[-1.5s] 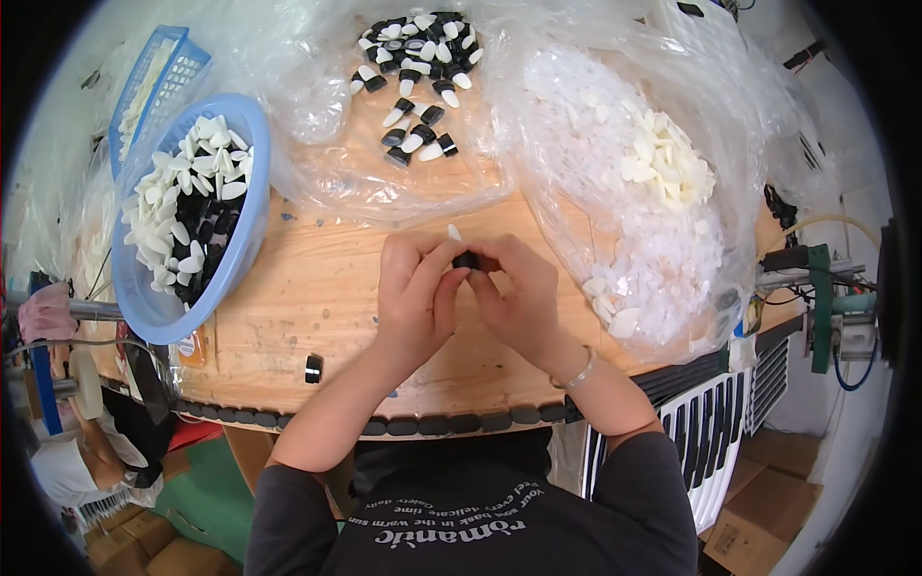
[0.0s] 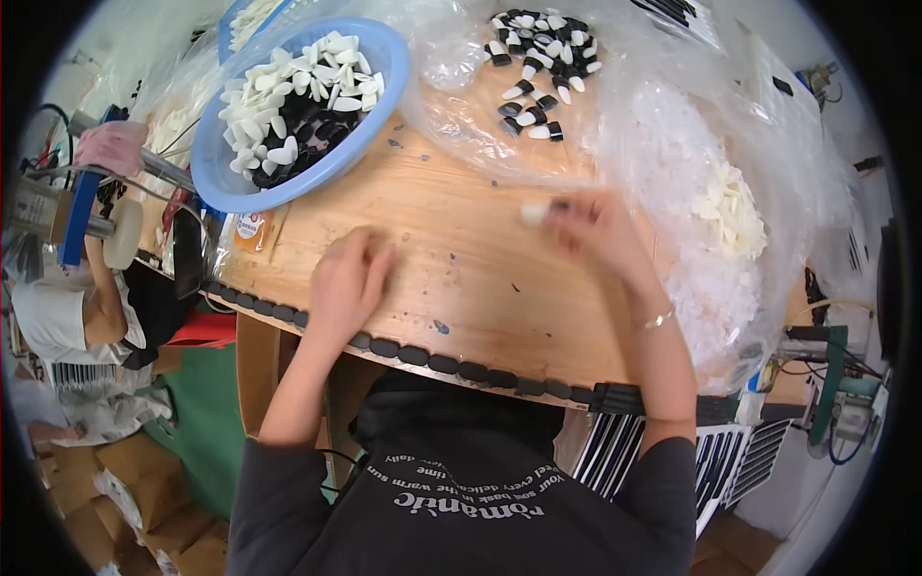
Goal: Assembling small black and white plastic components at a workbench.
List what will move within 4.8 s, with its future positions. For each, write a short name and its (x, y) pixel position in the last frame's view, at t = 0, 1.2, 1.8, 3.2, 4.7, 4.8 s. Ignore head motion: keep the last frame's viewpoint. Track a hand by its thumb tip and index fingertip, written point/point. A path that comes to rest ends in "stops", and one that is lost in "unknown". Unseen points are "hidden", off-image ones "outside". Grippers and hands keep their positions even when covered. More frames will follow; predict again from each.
black cap with white tip assembly: (546, 213) (572, 102) stops
black oval cap with silver stripe: hidden (551, 228) (545, 227) (550, 212) (568, 217) (566, 217)
left hand: (388, 254)/(376, 242) (525, 242)/(527, 228) (528, 244)/(537, 203) (524, 227)/(526, 219) (533, 234)/(536, 227) (532, 233)/(536, 226)
right hand: (548, 221)/(549, 214) (698, 196)/(703, 188) (574, 219)/(576, 205) (543, 234)/(543, 213) (551, 241)/(562, 224) (550, 242)/(560, 225)

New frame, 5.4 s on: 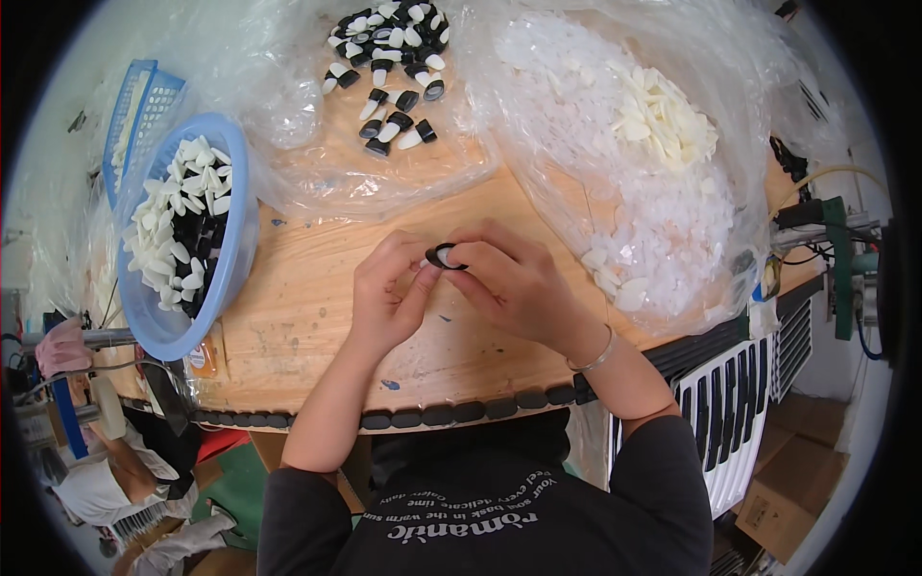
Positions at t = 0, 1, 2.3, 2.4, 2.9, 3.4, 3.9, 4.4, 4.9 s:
black oval cap with silver stripe: (444, 256) (439, 262) (446, 266) (465, 239) (435, 294) (451, 274) (456, 271) (450, 279) (450, 271)
left hand: (435, 266)/(437, 253) (437, 272)/(439, 259) (431, 273)/(436, 256) (427, 262)/(428, 237) (312, 208)/(303, 180) (222, 241)/(195, 220) (253, 239)/(234, 177) (236, 235)/(237, 204) (182, 215)/(184, 198)
right hand: (453, 274)/(455, 259) (449, 281)/(449, 264) (456, 282)/(454, 266) (475, 261)/(474, 244) (450, 317)/(447, 309) (462, 287)/(462, 277) stops

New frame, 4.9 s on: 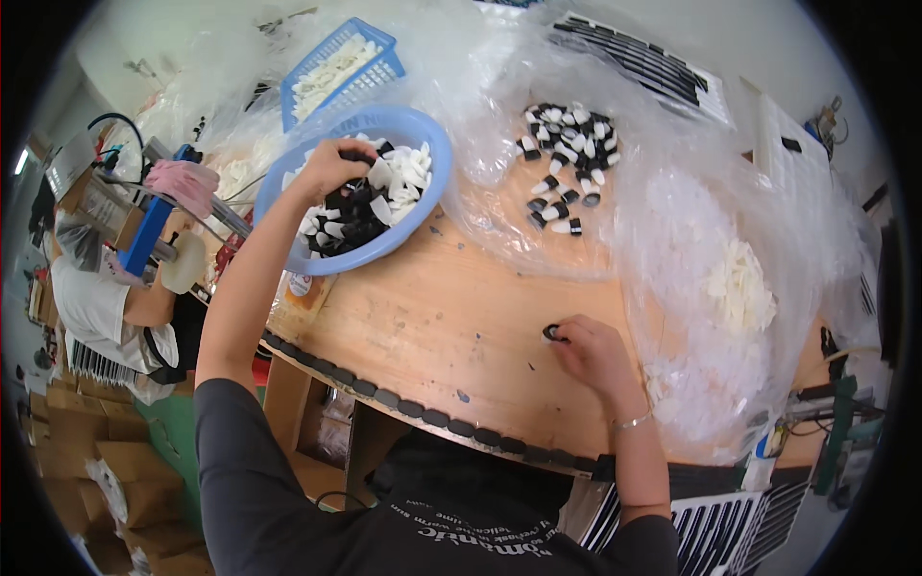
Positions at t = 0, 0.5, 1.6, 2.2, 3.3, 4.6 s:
black oval cap with silver stripe: (553, 333) (581, 302) (603, 289) (587, 299) (582, 309) (575, 307)
white plastic tip: hidden hidden (585, 292) (569, 296) (570, 303) (562, 299)
handful of black oval caps: (356, 157) (539, 292) (550, 308) stops
left hand: (366, 172)/(374, 161) (529, 305)/(539, 294) (540, 369)/(545, 345) (567, 307)/(575, 285) (574, 315)/(583, 297) (567, 309)/(574, 295)
right hand: (557, 344)/(561, 338) (582, 315)/(587, 308) (599, 301)/(603, 295) (585, 313)/(586, 305) (663, 291)/(666, 285) (692, 355)/(696, 345)

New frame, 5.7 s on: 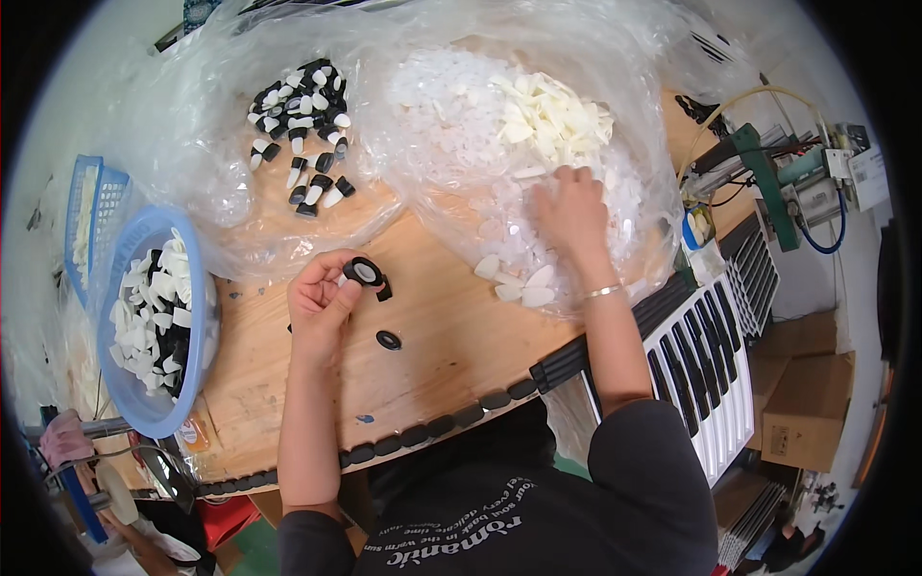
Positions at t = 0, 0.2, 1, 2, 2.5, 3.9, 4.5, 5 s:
black oval cap with silver stripe: (363, 272) (371, 271) (372, 271) (379, 274) (370, 281) (378, 295) (336, 269) (365, 264)
left hand: (357, 285)/(359, 259) (367, 284)/(365, 256) (367, 284)/(364, 253) (380, 288)/(376, 258) (365, 295)/(364, 258) (384, 310)/(383, 279) (326, 284)/(330, 250) (359, 281)/(358, 248)
right hand: (532, 195)/(557, 183) (561, 210)/(578, 203) (589, 189)/(596, 193) (399, 287)/(389, 266) (404, 278)/(405, 263) (379, 300)/(379, 299) (473, 184)/(471, 182) (465, 176)/(465, 175)

